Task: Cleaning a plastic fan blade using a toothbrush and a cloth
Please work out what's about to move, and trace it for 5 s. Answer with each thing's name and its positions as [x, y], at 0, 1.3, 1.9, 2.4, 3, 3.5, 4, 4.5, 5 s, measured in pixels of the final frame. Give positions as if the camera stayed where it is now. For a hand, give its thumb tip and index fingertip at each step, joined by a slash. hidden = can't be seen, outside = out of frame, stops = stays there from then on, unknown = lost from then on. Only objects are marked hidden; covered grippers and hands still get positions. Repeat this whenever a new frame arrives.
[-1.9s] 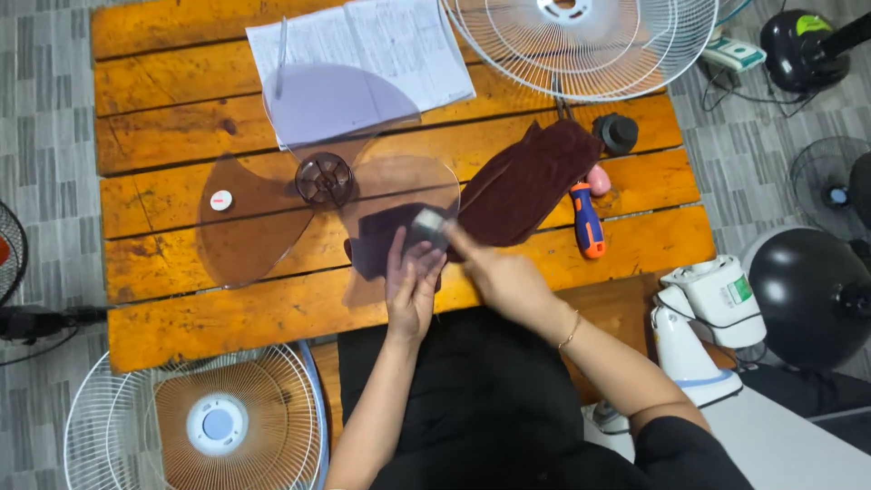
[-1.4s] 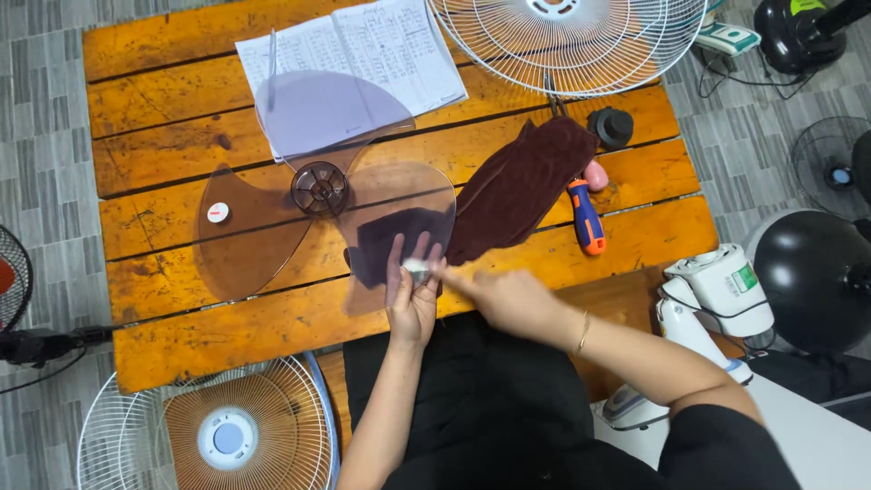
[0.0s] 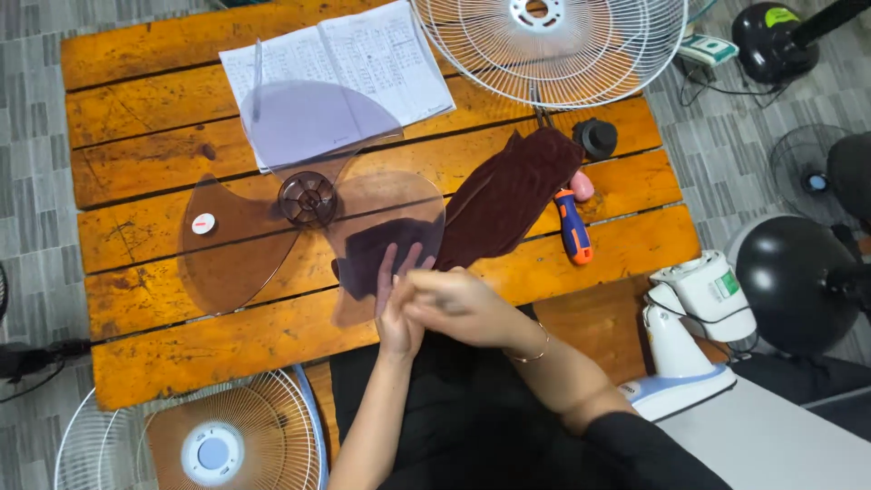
white-headed toothbrush: [425, 289] [439, 279] [462, 270] [436, 267] [436, 226] [429, 246] [427, 294] [443, 209] [438, 274]
left hand: [396, 277]/[390, 247] [388, 278]/[380, 247] [385, 280]/[380, 250] [384, 280]/[391, 252] [379, 281]/[390, 250] [372, 280]/[388, 250] [371, 276]/[407, 251] [370, 284]/[388, 254] [379, 282]/[389, 252]
right hand: [414, 321]/[412, 310] [483, 297]/[443, 271] [504, 301]/[461, 269] [475, 286]/[436, 256] [462, 271]/[430, 239] [460, 270]/[423, 249] [469, 306]/[438, 287] [461, 267]/[431, 228] [477, 294]/[438, 267]

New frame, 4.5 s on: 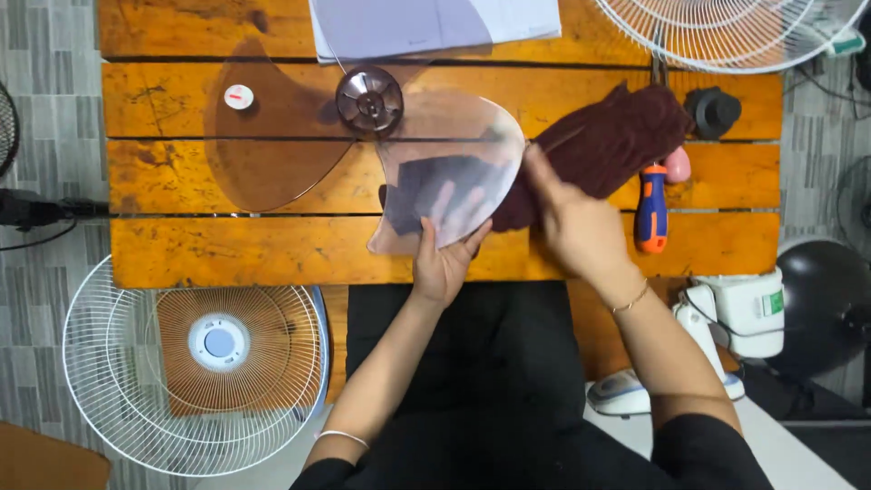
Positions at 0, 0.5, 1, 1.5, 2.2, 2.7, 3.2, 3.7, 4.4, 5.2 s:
translucent three-blade plastic fan propeller: [369, 101] [370, 107] [368, 100] [369, 98] [370, 101] [367, 104] [365, 102] [363, 100] [359, 101] [392, 102]
white-headed toothbrush: [528, 154] [500, 226] [482, 228] [500, 219] [523, 184] [480, 253] [501, 201] [512, 162] [412, 204] [481, 98]
left hand: [422, 218]/[447, 189] [433, 219]/[449, 188] [415, 216]/[449, 188] [415, 214]/[449, 185] [418, 219]/[446, 189] [406, 215]/[445, 184] [408, 215]/[446, 185] [421, 218]/[447, 191] [444, 230]/[455, 199] [453, 236]/[464, 195]
right hand: [529, 224]/[508, 173] [537, 256]/[503, 218] [516, 252]/[490, 214] [520, 255]/[491, 222] [528, 249]/[504, 204] [514, 276]/[486, 241] [520, 240]/[495, 200] [520, 226]/[504, 183] [460, 219]/[412, 187] [524, 119]/[477, 94]

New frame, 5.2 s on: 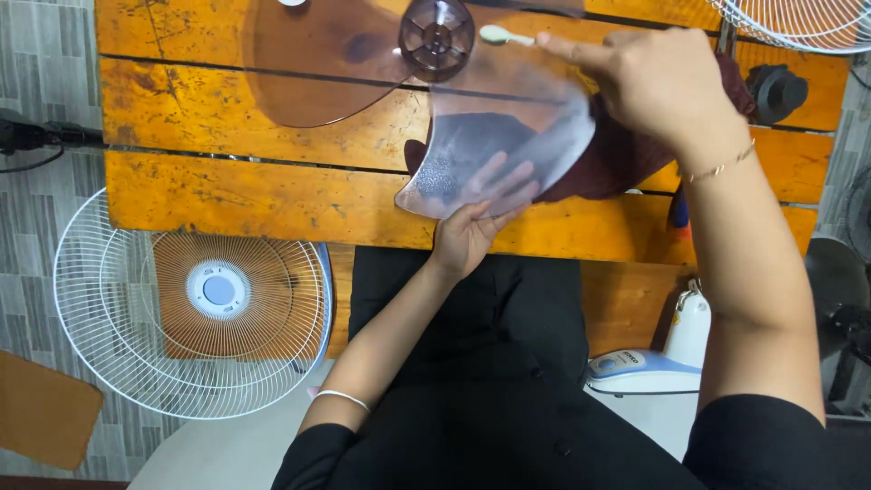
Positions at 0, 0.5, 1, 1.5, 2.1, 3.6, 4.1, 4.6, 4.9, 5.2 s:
translucent three-blade plastic fan propeller: [437, 37] [438, 34] [453, 30] [445, 30] [452, 33] [464, 37] [474, 34] [477, 34] [468, 38] [473, 40]
white-headed toothbrush: [543, 42] [480, 110] [542, 77] [493, 132] [483, 168] [491, 203] [514, 129] [503, 169] [516, 156] [505, 177]
left hand: [487, 199]/[502, 155] [488, 195]/[513, 179] [484, 199]/[512, 188] [474, 191]/[497, 169] [488, 189]/[513, 167] [509, 211]/[495, 142] [509, 211]/[498, 143] [513, 220]/[504, 149] [504, 217]/[493, 156] [512, 223]/[503, 155]
right hand: [588, 74]/[539, 37] [527, 152]/[499, 118] [586, 128]/[565, 111] [522, 186]/[491, 133] [528, 212]/[485, 166] [545, 230]/[508, 195] [540, 183]/[527, 173] [549, 202]/[534, 166] [556, 196]/[511, 150] [545, 210]/[536, 198]

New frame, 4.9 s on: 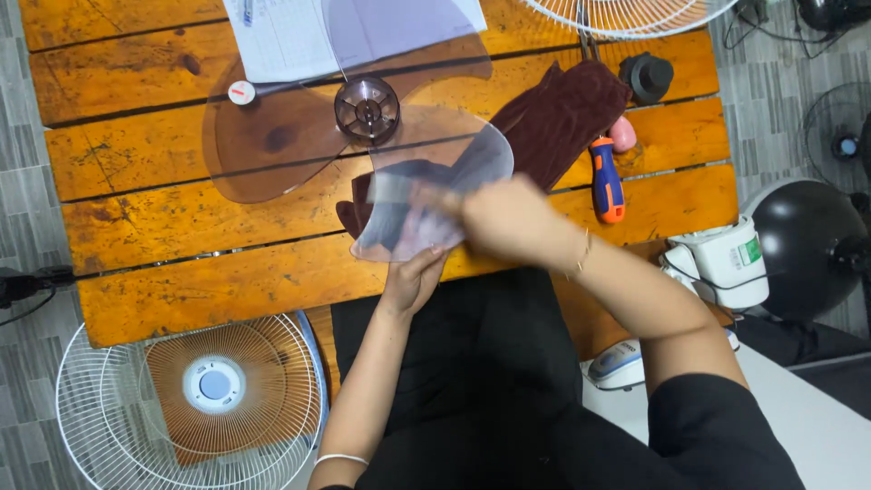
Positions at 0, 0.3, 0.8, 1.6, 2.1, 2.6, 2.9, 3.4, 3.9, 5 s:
translucent three-blade plastic fan propeller: [366, 110] [368, 111] [373, 110] [377, 106] [374, 106] [375, 110] [366, 113] [372, 125] [369, 130] [366, 117]
white-headed toothbrush: [422, 196] [417, 216] [417, 263] [456, 157] [404, 258] [410, 262] [434, 209] [492, 191] [455, 239] [448, 224]
left hand: [444, 249]/[422, 198] [450, 253]/[427, 196] [451, 249]/[427, 188] [449, 242]/[434, 192] [437, 243]/[428, 190] [445, 251]/[418, 190] [369, 241]/[390, 193] [316, 241]/[352, 199] [350, 231]/[357, 195] [338, 234]/[355, 197]
right hand: [467, 220]/[417, 192] [459, 235]/[451, 226] [478, 247]/[453, 242] [491, 217]/[483, 210] [463, 271]/[424, 250] [457, 271]/[428, 255] [470, 250]/[433, 221] [516, 241]/[491, 196] [480, 273]/[463, 241] [486, 248]/[445, 215]

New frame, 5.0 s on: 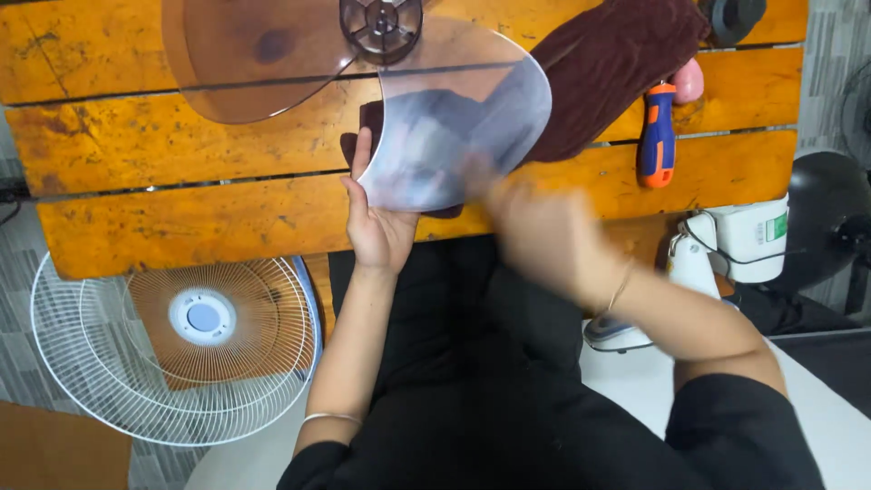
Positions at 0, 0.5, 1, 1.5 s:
translucent three-blade plastic fan propeller: [381, 23] [379, 23] [414, 71] [405, 81]
white-headed toothbrush: [474, 173] [443, 173] [404, 213] [421, 209]
left hand: [340, 172]/[361, 128] [339, 172]/[357, 126] [315, 183]/[353, 129] [311, 187]/[359, 129]
right hand: [515, 206]/[471, 162] [478, 213]/[457, 168] [448, 258]/[411, 215] [462, 248]/[420, 210]

